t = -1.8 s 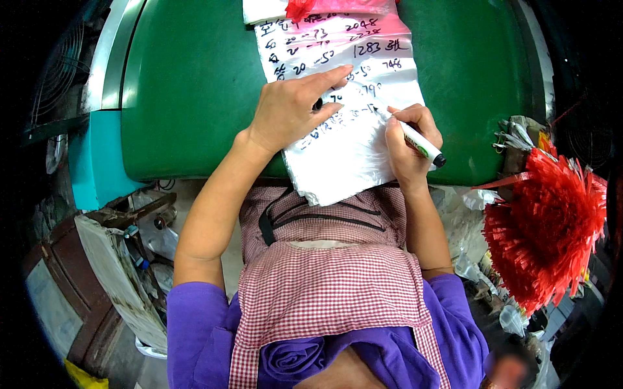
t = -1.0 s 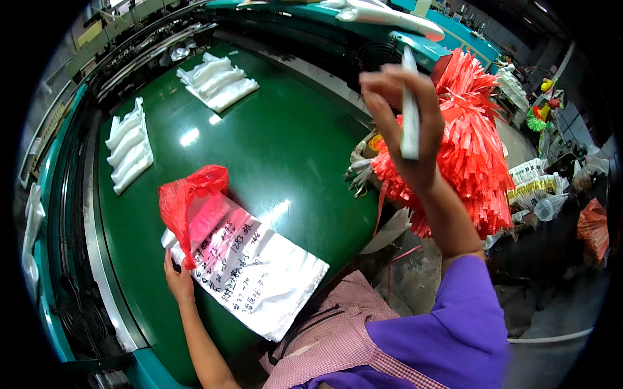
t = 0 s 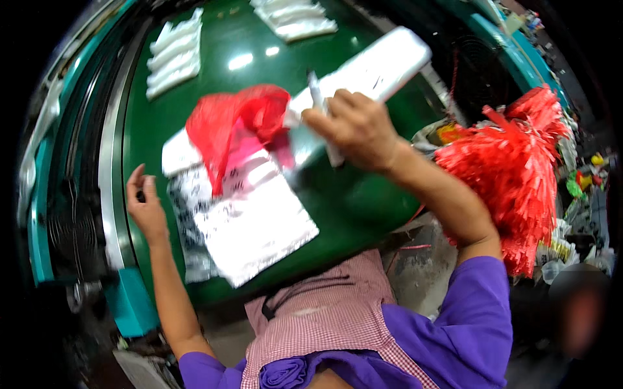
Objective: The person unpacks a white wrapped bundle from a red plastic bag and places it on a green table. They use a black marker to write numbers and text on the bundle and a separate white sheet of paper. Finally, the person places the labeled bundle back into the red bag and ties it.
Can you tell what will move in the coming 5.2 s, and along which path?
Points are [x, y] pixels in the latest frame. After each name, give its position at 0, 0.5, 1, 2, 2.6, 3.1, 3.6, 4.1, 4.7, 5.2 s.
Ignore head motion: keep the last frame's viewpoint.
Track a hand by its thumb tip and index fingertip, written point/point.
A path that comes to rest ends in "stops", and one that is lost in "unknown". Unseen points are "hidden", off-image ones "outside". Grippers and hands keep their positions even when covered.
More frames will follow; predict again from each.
white-barrelled black marker: [323, 119] [381, 165] [396, 164] [367, 167] [371, 166] [372, 163] [379, 163] [377, 170] [367, 175] [382, 167]
white wrapped bundle: [365, 76] [316, 187] stops
left hand: [151, 181]/[145, 170] [295, 245]/[300, 229] [289, 223]/[292, 210] [293, 220]/[294, 207] unknown
right hand: [326, 122]/[317, 112] [355, 171]/[364, 149] [376, 159]/[380, 137] [347, 163]/[352, 162] [351, 162]/[355, 162] [352, 157]/[357, 158] [364, 157]/[367, 157] [361, 166]/[364, 162] [351, 174]/[354, 168] [363, 164]/[365, 162]

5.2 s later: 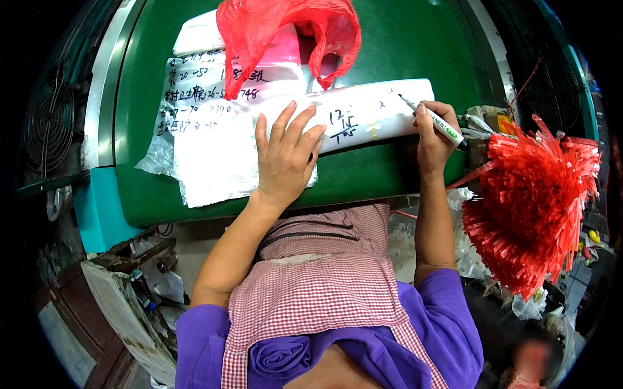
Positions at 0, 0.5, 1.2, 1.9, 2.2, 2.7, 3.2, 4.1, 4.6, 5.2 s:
white-barrelled black marker: [435, 121] [432, 123] [427, 136] [434, 139] [436, 136] [434, 135] [432, 135] [432, 138] [431, 139] [426, 138]
right hand: [417, 108]/[418, 107] [415, 109]/[418, 108] [409, 121]/[413, 118] [418, 124]/[421, 121] [419, 124]/[423, 120] [418, 123]/[422, 119] [417, 122]/[420, 120] [415, 125]/[420, 121] [413, 125]/[416, 123] [409, 126]/[412, 124]

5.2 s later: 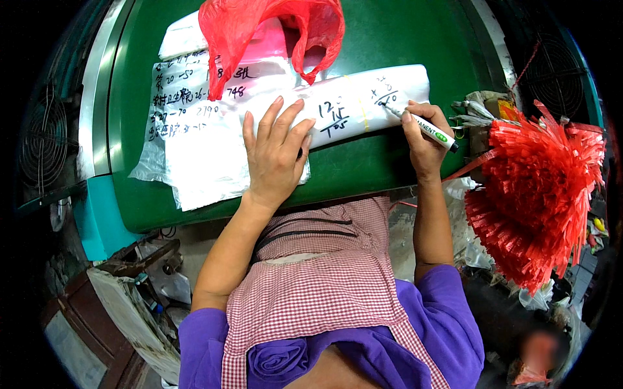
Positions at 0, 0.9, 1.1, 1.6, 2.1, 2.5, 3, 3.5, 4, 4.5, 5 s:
white-barrelled black marker: [423, 127] [428, 140] [424, 136] [423, 138] [423, 138] [423, 139] [423, 139] [423, 139] [424, 139] [420, 139] [416, 138]
right hand: [405, 115]/[408, 113] [418, 127]/[419, 116] [414, 125]/[416, 115] [406, 123]/[413, 115] [406, 124]/[413, 117] [406, 124]/[412, 119] [406, 125]/[413, 118] [408, 125]/[414, 117] [409, 125]/[415, 116] [408, 128]/[413, 117] [400, 124]/[408, 117]

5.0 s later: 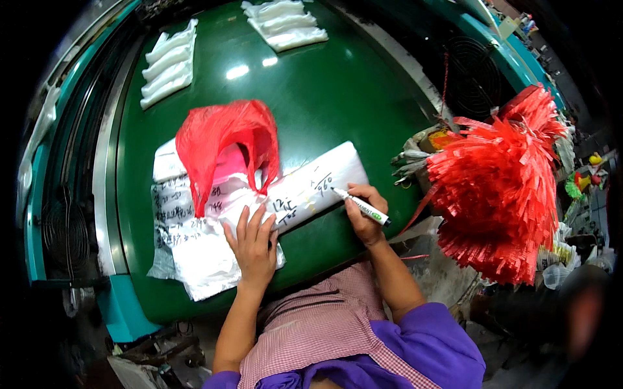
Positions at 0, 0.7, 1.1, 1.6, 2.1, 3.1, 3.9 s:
left hand: [272, 234]/[272, 217] [275, 234]/[274, 216] [274, 234]/[275, 215] [275, 234]/[275, 217] [274, 233]/[274, 215] [275, 234]/[275, 215] [273, 218]/[273, 195]

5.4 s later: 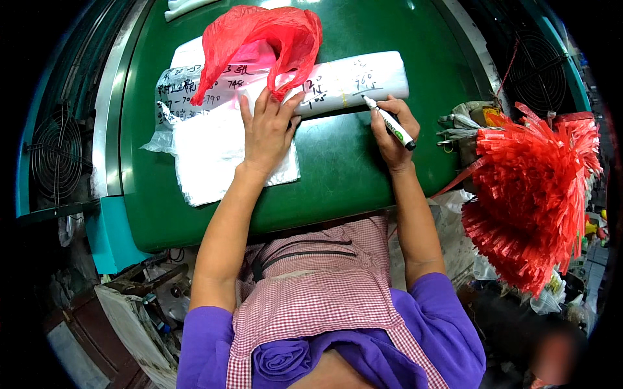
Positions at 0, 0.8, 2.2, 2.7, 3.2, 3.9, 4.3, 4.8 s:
white-barrelled black marker: [389, 123] [402, 121] [400, 123] [398, 123] [397, 124] [371, 131] [309, 118] [316, 90]
white wrapped bundle: [339, 86] [340, 86] [340, 86] [340, 86] [340, 86] [340, 86] [346, 86] [353, 75]
white plastic sheets with handwritten list: [223, 118] [223, 118] [223, 118] [223, 118] [223, 118] [215, 119] [237, 134] [242, 138]
left hand: [294, 119]/[300, 94] [294, 119]/[301, 94] [295, 120]/[301, 94] [295, 120]/[301, 94] [296, 120]/[301, 94] [206, 157]/[203, 138] [238, 199]/[239, 183] [218, 198]/[215, 181]
right hand: [374, 111]/[380, 106] [387, 107]/[392, 105] [384, 109]/[391, 105] [382, 109]/[389, 105] [381, 110]/[387, 107] [348, 126]/[354, 101] [306, 112]/[292, 100] [315, 96]/[299, 76]

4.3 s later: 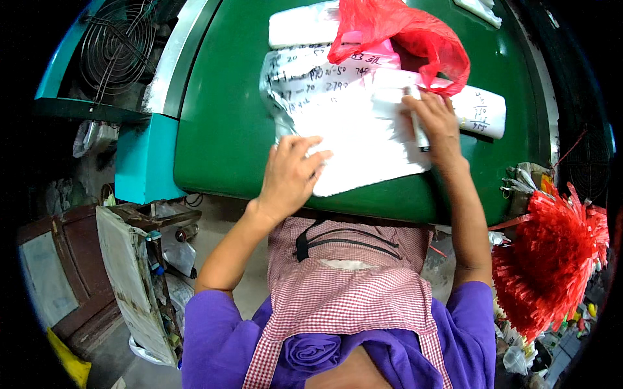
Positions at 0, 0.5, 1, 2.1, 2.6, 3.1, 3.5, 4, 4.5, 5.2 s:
white-barrelled black marker: [417, 122] [429, 100] [443, 131] [407, 148] [406, 149] [405, 148] [407, 147] [408, 148] [415, 152] [446, 157]
white wrapped bundle: [444, 105] [459, 100] [471, 92] stops
white plastic sheets with handwritten list: [339, 105] [346, 110] [351, 115] [339, 124] stops
red plastic bag: [401, 34] [404, 36] [401, 38] [405, 47] stops
black marker cap: hidden [290, 168] [302, 176] [339, 128] [348, 128] [347, 129] [347, 129] [347, 129] [346, 130] [341, 149]
left hand: [320, 169]/[329, 153] [304, 160]/[310, 142] [318, 166]/[325, 149] [342, 127]/[368, 106] [349, 128]/[377, 107] [348, 128]/[375, 107] [348, 128]/[375, 107] [348, 128]/[374, 108] [350, 128]/[373, 109] [360, 146]/[382, 108]
right hand: [414, 115]/[408, 99] [424, 104]/[421, 80] [427, 134]/[436, 111] [383, 137]/[391, 134] [383, 137]/[391, 137] [383, 138]/[390, 138] [387, 136]/[393, 136] [389, 135]/[394, 137] [390, 137]/[396, 140] [432, 151]/[438, 139]

